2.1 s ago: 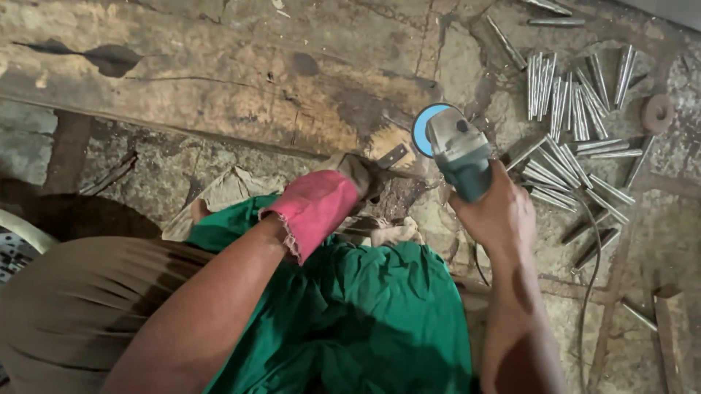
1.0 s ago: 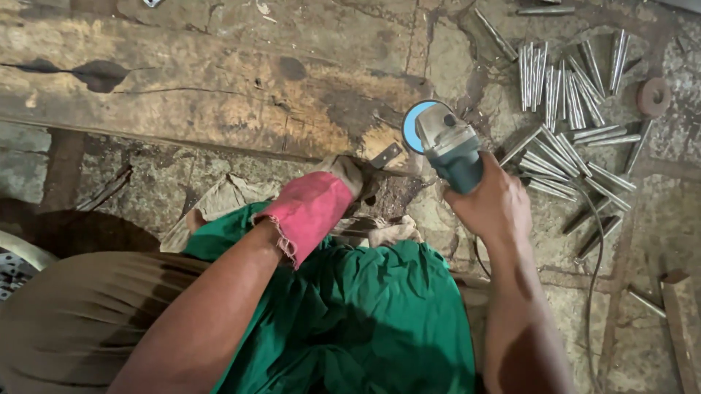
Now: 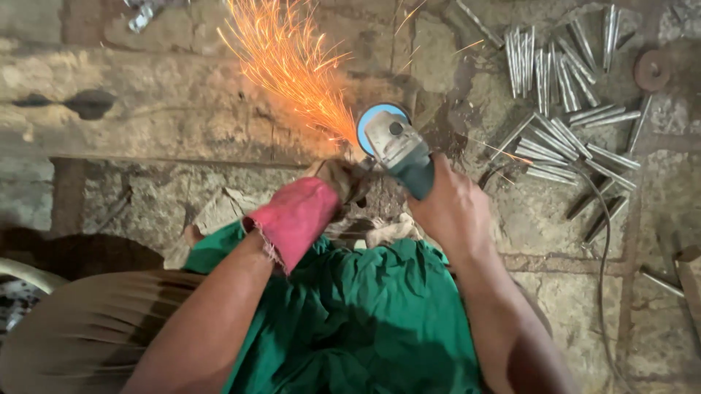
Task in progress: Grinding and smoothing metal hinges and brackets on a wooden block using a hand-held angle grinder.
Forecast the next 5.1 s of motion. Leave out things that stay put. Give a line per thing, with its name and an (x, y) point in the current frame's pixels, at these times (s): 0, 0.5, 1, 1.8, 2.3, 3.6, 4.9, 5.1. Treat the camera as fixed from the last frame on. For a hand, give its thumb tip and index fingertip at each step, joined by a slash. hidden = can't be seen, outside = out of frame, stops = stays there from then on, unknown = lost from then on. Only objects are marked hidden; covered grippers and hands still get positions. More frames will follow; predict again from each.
angle grinder with blue disc: (400, 151) (392, 148) (403, 142) (412, 157) (435, 143) (442, 146) (408, 149) (432, 149)
left hand: (319, 204)/(320, 209) (319, 215)/(320, 219) (332, 201)/(337, 189) (323, 201)/(333, 199) (317, 205)/(317, 210) (346, 178)/(342, 182) (347, 166)/(341, 174) (344, 170)/(335, 182)
right hand: (413, 197)/(435, 166) (409, 195)/(431, 155) (411, 190)/(434, 153) (422, 201)/(444, 158) (441, 189)/(465, 146) (443, 195)/(476, 151) (419, 199)/(443, 159) (440, 197)/(463, 162)

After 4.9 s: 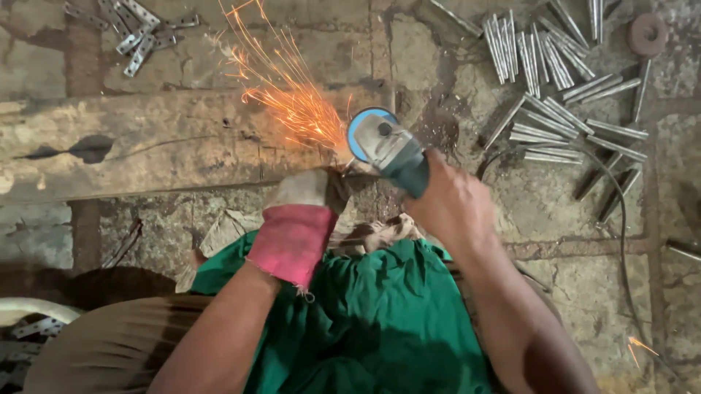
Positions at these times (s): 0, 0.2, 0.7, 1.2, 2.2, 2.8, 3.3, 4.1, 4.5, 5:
angle grinder with blue disc: (393, 151) (417, 148) (393, 154) (403, 143) (404, 138) (418, 138) (398, 154) (388, 158) (378, 156) (420, 129)
left hand: (335, 175)/(332, 183) (334, 179)/(329, 192) (339, 172)/(334, 186) (343, 176)/(336, 189) (329, 183)/(323, 193) (328, 194)/(326, 203) (320, 217)/(321, 227) (321, 213)/(320, 219) (317, 215)/(317, 218) (310, 230)/(312, 224)
right hand: (410, 199)/(429, 156) (432, 194)/(451, 156) (407, 198)/(426, 153) (419, 188)/(439, 153) (414, 184)/(440, 137) (417, 183)/(452, 145) (406, 198)/(429, 157) (403, 198)/(422, 151) (394, 196)/(411, 145) (422, 176)/(451, 132)

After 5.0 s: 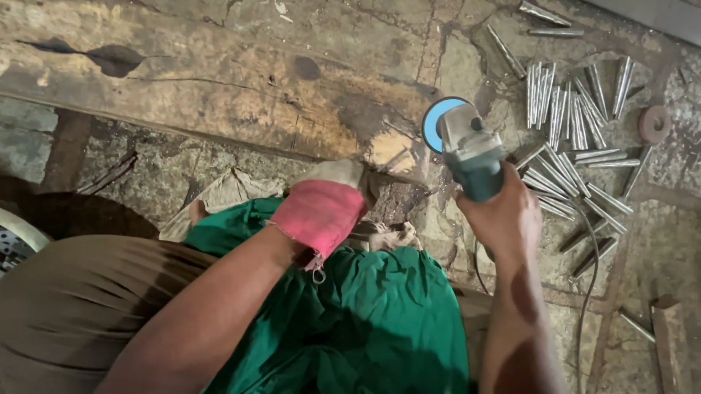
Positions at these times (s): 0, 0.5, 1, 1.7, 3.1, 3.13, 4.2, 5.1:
angle grinder with blue disc: (471, 151) (433, 160) (436, 147) (427, 155) (441, 152) (440, 154) (469, 159) (443, 168)
left hand: (339, 218)/(342, 212) (364, 183)/(360, 180) (365, 186)/(363, 184) (352, 197)/(355, 194) (353, 199)/(356, 200) (350, 198)/(352, 201) (354, 186)/(351, 189) (346, 221)/(347, 215)
right hand: (459, 196)/(498, 163) (437, 204)/(467, 163) (437, 191)/(469, 153) (428, 201)/(461, 159) (450, 201)/(471, 164) (449, 202)/(472, 163) (462, 206)/(499, 168) (449, 217)/(479, 178)

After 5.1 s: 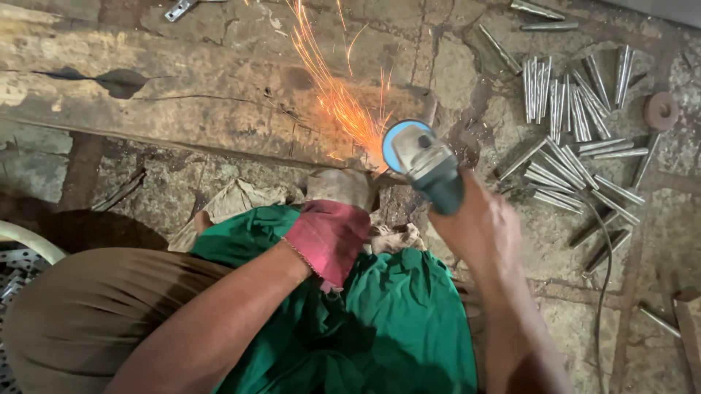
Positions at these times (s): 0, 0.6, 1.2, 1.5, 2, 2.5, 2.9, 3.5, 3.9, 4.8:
angle grinder with blue disc: (427, 166) (442, 158) (410, 169) (420, 170) (409, 166) (449, 144) (429, 156) (422, 164) (428, 162) (437, 164)
flat metal hinge bracket with holes: (381, 175) (378, 171) (374, 182) (376, 179) (372, 178) (371, 150) (369, 166) (376, 173) (375, 169) (379, 160)
left hand: (336, 225)/(337, 219) (333, 208)/(343, 203) (333, 202)/(341, 194) (331, 209)/(333, 201) (327, 196)/(326, 191) (331, 211)/(337, 205) (333, 204)/(341, 197) (352, 199)/(363, 190) (338, 200)/(351, 186) (331, 201)/(334, 203)
right hand: (437, 214)/(464, 174) (442, 204)/(475, 161) (418, 211)/(446, 170) (426, 209)/(454, 172) (419, 212)/(445, 167) (439, 190)/(476, 154) (430, 207)/(464, 160) (414, 203)/(450, 171) (424, 204)/(454, 167) (431, 206)/(461, 176)

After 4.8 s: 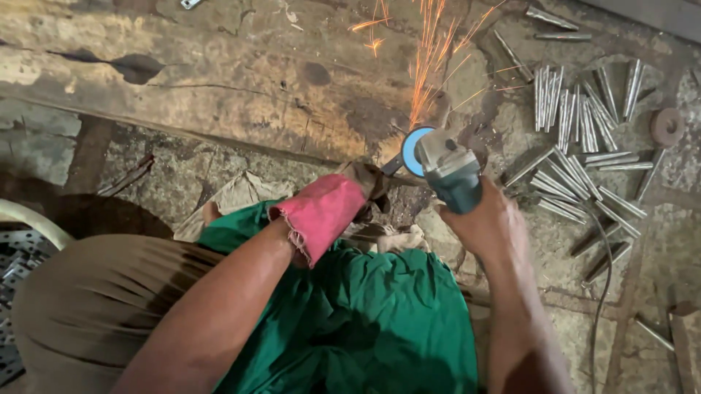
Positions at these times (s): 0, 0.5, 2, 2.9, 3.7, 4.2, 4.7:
angle grinder with blue disc: (450, 171) (467, 181) (452, 182) (427, 169) (423, 164) (428, 158) (469, 161)
left hand: (344, 203)/(346, 206) (370, 174)/(366, 178) (368, 191)/(363, 197) (340, 215)/(353, 209) (345, 205)/(353, 197) (320, 217)/(323, 215) (318, 229)/(318, 231)
right hand: (443, 211)/(473, 184) (459, 222)/(496, 186) (442, 219)/(473, 197) (427, 208)/(458, 176) (428, 207)/(456, 170) (430, 207)/(462, 170) (465, 211)/(497, 174)

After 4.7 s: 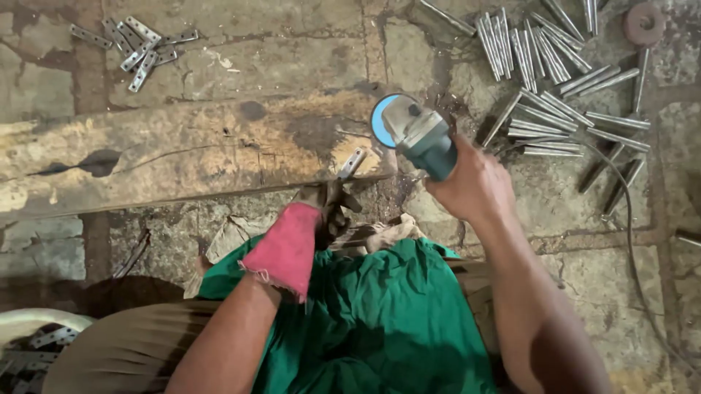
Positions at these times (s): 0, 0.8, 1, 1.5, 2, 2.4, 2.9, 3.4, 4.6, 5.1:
angle grinder with blue disc: (418, 136) (398, 141) (389, 152) (391, 156) (387, 151) (397, 132) (394, 145) (385, 147) (424, 123) (422, 130)
left hand: (311, 243)/(314, 245) (348, 191)/(350, 204) (347, 188)/(350, 202) (344, 182)/(349, 202) (338, 175)/(337, 190) (340, 174)/(343, 191) (326, 195)/(332, 210) (338, 179)/(348, 197) (348, 198)/(328, 170) (332, 187)/(321, 188)
right hand: (430, 185)/(452, 138) (416, 185)/(432, 145) (410, 196)/(424, 154) (421, 202)/(427, 157) (415, 196)/(423, 153) (418, 177)/(431, 130) (418, 190)/(432, 146) (409, 188)/(420, 151) (432, 173)/(457, 128) (428, 180)/(452, 132)

